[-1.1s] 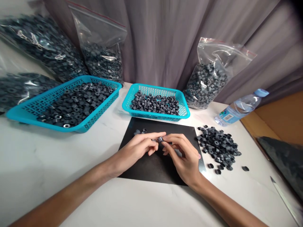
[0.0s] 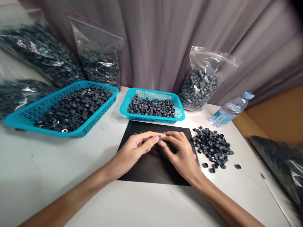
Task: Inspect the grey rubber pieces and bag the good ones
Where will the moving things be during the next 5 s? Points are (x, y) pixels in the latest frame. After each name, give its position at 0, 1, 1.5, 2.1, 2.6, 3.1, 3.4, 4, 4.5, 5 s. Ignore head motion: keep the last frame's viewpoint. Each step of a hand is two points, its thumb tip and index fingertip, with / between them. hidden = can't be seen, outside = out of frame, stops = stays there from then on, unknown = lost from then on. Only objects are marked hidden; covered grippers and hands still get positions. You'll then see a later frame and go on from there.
pink-handled thread snips: (194, 156) (174, 150) (177, 152) (176, 152) (176, 152) (177, 151) (177, 151) (179, 151) (176, 152) (176, 151)
grey rubber ring: (160, 138) (164, 141) (167, 145) (168, 147) (168, 147) (169, 148) (169, 149) (169, 147) (167, 149) (166, 148)
left hand: (160, 137)/(166, 134) (165, 142)/(170, 137) (168, 145)/(172, 138) (169, 148)/(176, 142) (170, 148)/(177, 142) (171, 149)/(178, 142) (170, 149)/(178, 143) (170, 149)/(176, 144) (171, 150)/(177, 144) (169, 149)/(174, 143)
right hand: (163, 143)/(161, 139) (177, 157)/(171, 148) (182, 159)/(178, 147) (181, 159)/(178, 145) (181, 159)/(178, 146) (182, 159)/(179, 146) (182, 159)/(180, 146) (184, 159)/(180, 146) (183, 160)/(178, 146) (181, 158)/(176, 145)

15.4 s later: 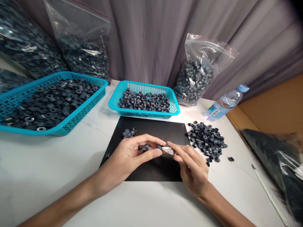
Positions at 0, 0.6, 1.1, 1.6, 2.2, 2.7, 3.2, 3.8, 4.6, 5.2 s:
pink-handled thread snips: (170, 151) (172, 150) (177, 138) (170, 140) (169, 141) (168, 143) (168, 143) (167, 144) (181, 153) (181, 153)
grey rubber ring: (160, 147) (160, 147) (159, 145) (157, 143) (157, 144) (153, 141) hidden hidden hidden hidden
handful of grey rubber rings: (144, 149) (143, 148) (144, 147) hidden hidden (145, 149) (142, 145) (126, 133) (128, 137) (134, 142)
left hand: (162, 151)/(166, 145) (163, 150)/(166, 146) (162, 146)/(165, 143) (157, 139)/(166, 141) (159, 141)/(166, 141) (152, 137)/(161, 139) (141, 128)/(155, 137) (127, 118)/(125, 125) (124, 117)/(138, 127) (138, 127)/(148, 133)
right hand: (176, 157)/(172, 143) (177, 156)/(172, 144) (181, 145)/(175, 135) (174, 144)/(170, 136) (172, 145)/(168, 135) (171, 146)/(167, 135) (171, 147)/(167, 137) (169, 147)/(168, 137) (147, 140)/(144, 142) (150, 132)/(141, 126)

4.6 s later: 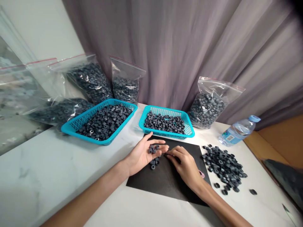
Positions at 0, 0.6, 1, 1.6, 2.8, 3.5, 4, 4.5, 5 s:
handful of grey rubber rings: (154, 149) (160, 154) (161, 155) (154, 155) (154, 155) (156, 157) (164, 156) (165, 158) (165, 160)
left hand: (155, 133)/(165, 142) (167, 142)/(174, 148) (167, 146)/(175, 149) (154, 130)/(150, 137) (157, 143)/(153, 145) (166, 141)/(168, 145) (170, 144)/(173, 155) (170, 147)/(177, 158) (171, 148)/(177, 156)
right hand: (170, 154)/(167, 155) (176, 147)/(169, 142) (176, 150)/(173, 145) (170, 150)/(163, 143) (162, 148)/(160, 149) (177, 145)/(173, 145) (177, 156)/(169, 154) (182, 153)/(175, 147) (176, 153)/(173, 153)

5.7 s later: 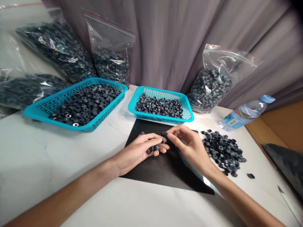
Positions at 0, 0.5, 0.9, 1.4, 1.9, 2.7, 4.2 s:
handful of grey rubber rings: (153, 148) (152, 147) (154, 146) (154, 146) (157, 149) (158, 150) (167, 136)
grey rubber ring: hidden hidden hidden (175, 144) (176, 143) (179, 142) (189, 157)
left hand: (163, 138)/(167, 141) (159, 137)/(163, 138) (157, 138)/(163, 138) (160, 138)/(166, 143) (162, 138)/(169, 146) (164, 137)/(171, 148) (174, 130)/(169, 140)
right hand: (170, 135)/(168, 135) (157, 151)/(158, 148) (162, 148)/(161, 150) (179, 145)/(180, 147) (187, 140)/(183, 138) (183, 143)/(181, 142) (197, 157)/(188, 154)

